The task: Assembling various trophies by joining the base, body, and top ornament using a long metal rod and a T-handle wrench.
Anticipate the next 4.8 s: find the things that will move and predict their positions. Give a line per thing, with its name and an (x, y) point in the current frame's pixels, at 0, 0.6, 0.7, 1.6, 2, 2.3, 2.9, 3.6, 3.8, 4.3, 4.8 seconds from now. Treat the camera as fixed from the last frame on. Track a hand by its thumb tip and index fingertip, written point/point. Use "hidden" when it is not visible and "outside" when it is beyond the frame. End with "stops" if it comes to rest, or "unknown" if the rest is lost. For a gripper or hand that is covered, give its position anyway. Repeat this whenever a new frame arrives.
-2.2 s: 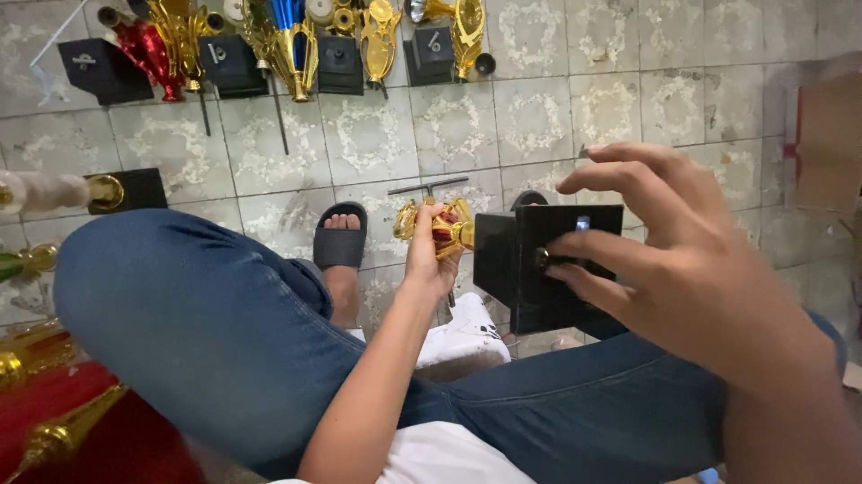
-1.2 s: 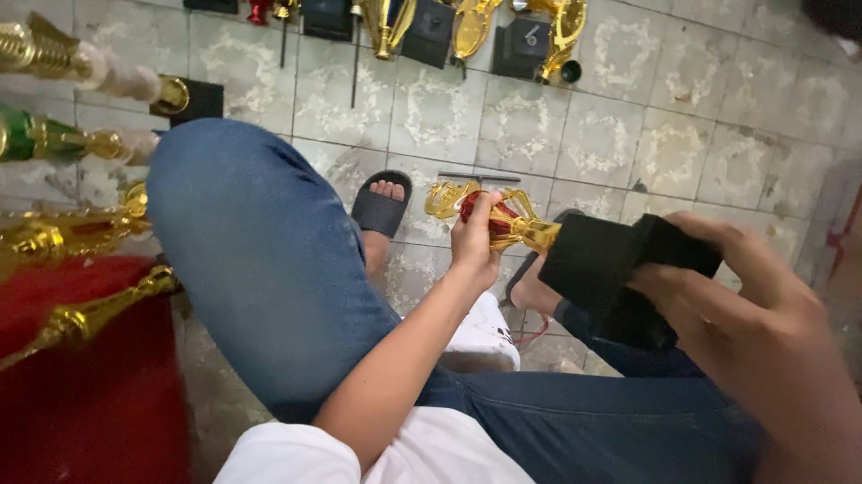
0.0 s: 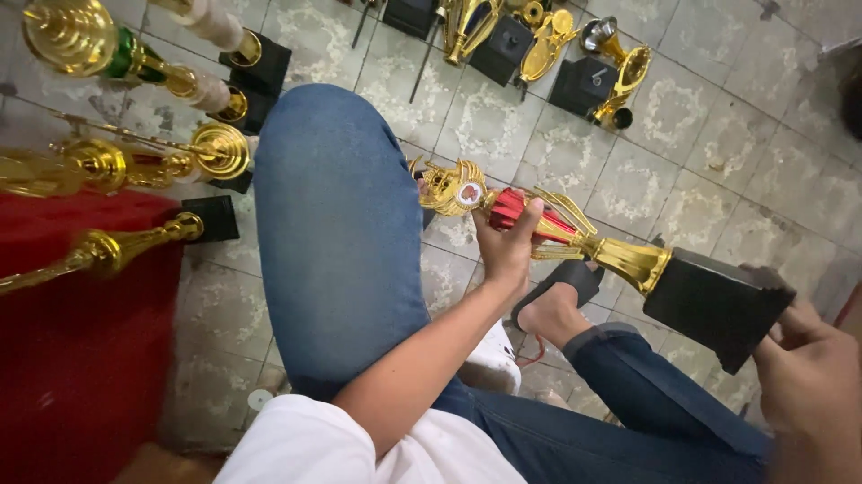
red and gold trophy with black base: (572, 239) (584, 262) (584, 266) (617, 213) (620, 135) (613, 127) (573, 134) (554, 141) (546, 156) (565, 149) (559, 126)
left hand: (534, 208)/(506, 195) (545, 226)/(544, 238) (543, 234)/(542, 242) (592, 173)/(532, 160) (596, 85)/(533, 76) (557, 41)/(571, 56) (539, 68)/(517, 58) (514, 89)/(477, 93) (500, 94)/(455, 105) (529, 95)/(473, 108) (517, 28)/(451, 51)
right hand: (732, 317)/(751, 284) (735, 337)/(728, 315) (725, 333)/(715, 319) (777, 323)/(759, 320) (750, 259)/(735, 237) (759, 278)/(787, 253) (692, 267)/(725, 256) (685, 249)/(693, 232) (663, 233)/(672, 248) (691, 245)/(692, 252) (533, 317)/(523, 307)

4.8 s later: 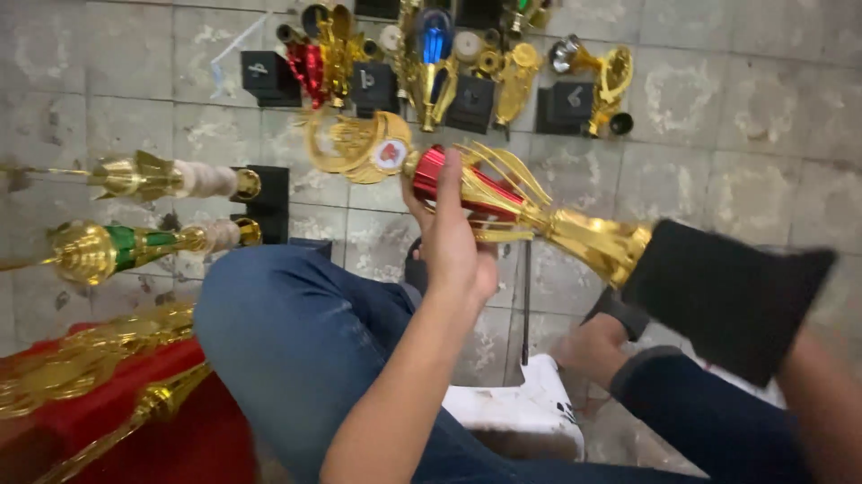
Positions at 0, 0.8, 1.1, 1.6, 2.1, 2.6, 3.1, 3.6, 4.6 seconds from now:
red and gold trophy with black base: (519, 212) (530, 223) (519, 214) (493, 206) (503, 210) (504, 212) (510, 211) (509, 220) (782, 378)
black T-handle wrench: (527, 282) (816, 287) outside outside outside (861, 330) outside outside (861, 455)
left hand: (442, 151)/(402, 165) (449, 181)/(474, 175) (445, 189)/(465, 184) (438, 179)/(460, 183) (452, 181)/(472, 183) (451, 183)/(468, 184) (453, 186)/(465, 190) (461, 160)/(432, 165) (762, 447)/(728, 279)
right hand: (586, 347)/(574, 336) (639, 248)/(643, 248) outside outside outside outside outside outside outside

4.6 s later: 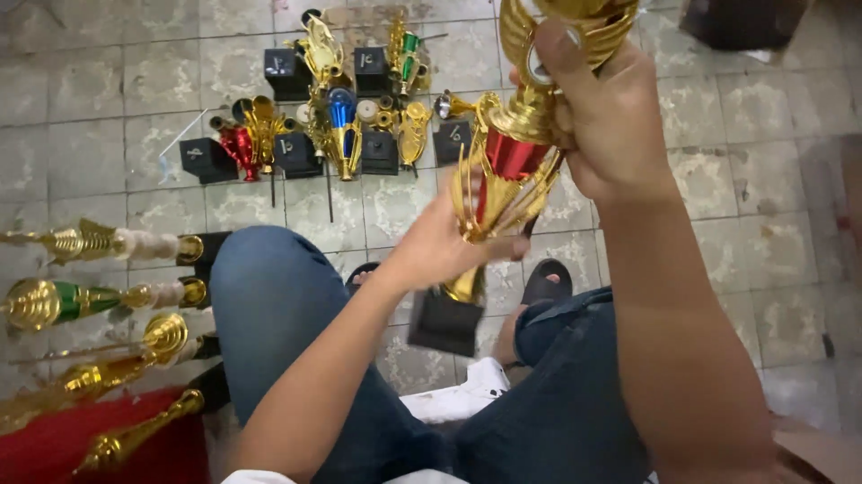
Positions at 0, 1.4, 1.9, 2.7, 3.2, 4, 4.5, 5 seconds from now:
red and gold trophy with black base: (498, 195) (468, 160) (489, 143) (517, 140) (516, 147) (550, 133) (541, 145) (540, 145)
black T-handle wrench: (536, 215) (545, 100) (548, 111) (579, 103) (592, 91) (652, 70) (640, 67) (637, 74)
left hand: (523, 254)/(493, 172) (507, 229)/(501, 221) (490, 209)/(491, 209) (518, 256)/(497, 205) (514, 239)/(500, 218) (521, 245)/(512, 212) (535, 270)/(514, 223) (532, 266)/(513, 220)
right hand: (555, 40)/(541, 42) (482, 113)/(492, 64) (488, 84)/(501, 42) (519, 81)/(547, 36) (498, 111)/(544, 37) (577, 75)/(605, 38) (544, 92)/(584, 40) (537, 94)/(581, 42)

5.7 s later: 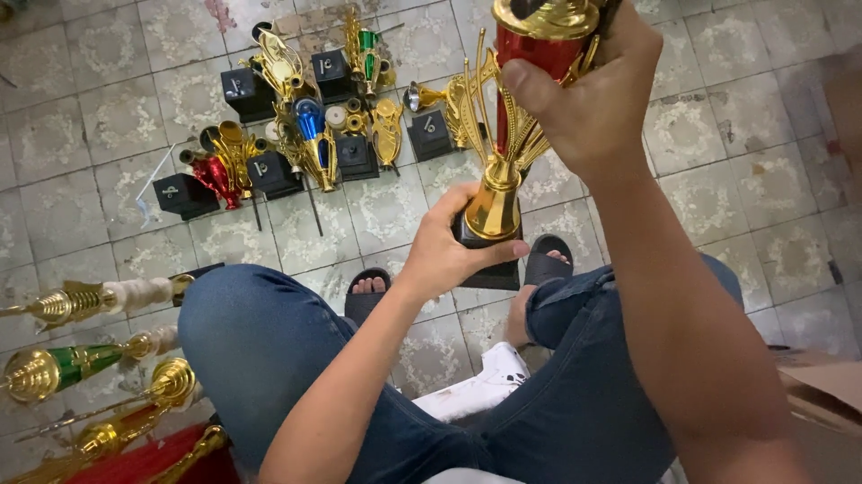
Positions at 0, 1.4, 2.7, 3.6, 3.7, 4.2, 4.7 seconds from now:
red and gold trophy with black base: (512, 124) (512, 135) (484, 103) (477, 126) (477, 128) (479, 128) (508, 121)
black T-handle wrench: (603, 24) (609, 28) (575, 61) (554, 69) (555, 66) (563, 62) (578, 45)
left hand: (525, 252)/(502, 203) (520, 235)/(501, 207) (491, 213)/(437, 150) (493, 212)/(464, 179) (489, 210)/(464, 176) (492, 212)/(467, 179) (503, 235)/(501, 204)
right hand: (506, 69)/(538, 11) (509, 83)/(537, 27) (488, 145)/(498, 61) (470, 135)/(469, 44) (470, 124)/(470, 45) (475, 118)/(478, 42) (505, 69)/(515, 26)

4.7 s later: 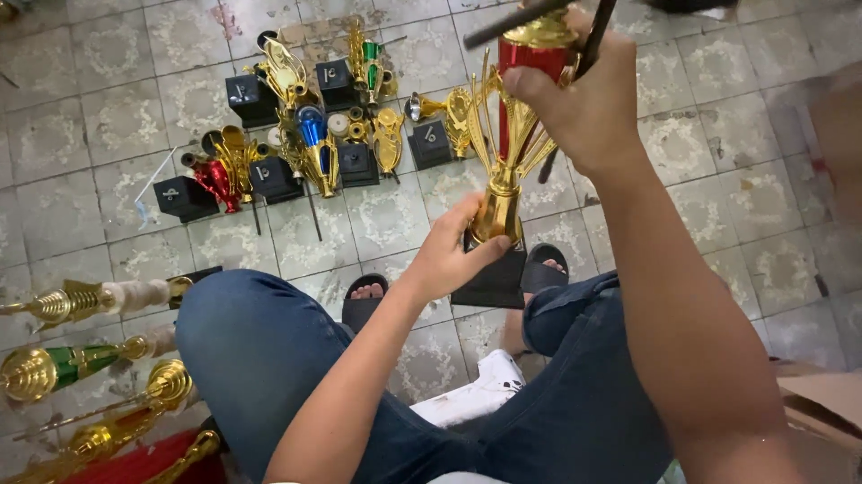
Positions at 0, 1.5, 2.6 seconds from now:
red and gold trophy with black base: (513, 132) (502, 141) (485, 149)
black T-handle wrench: (583, 60) (564, 67) (539, 77)
left hand: (505, 242)/(503, 212) (509, 239)/(514, 209) (498, 196)/(502, 235)
right hand: (512, 82)/(522, 41) (500, 82)/(500, 52) (468, 110)/(482, 103)

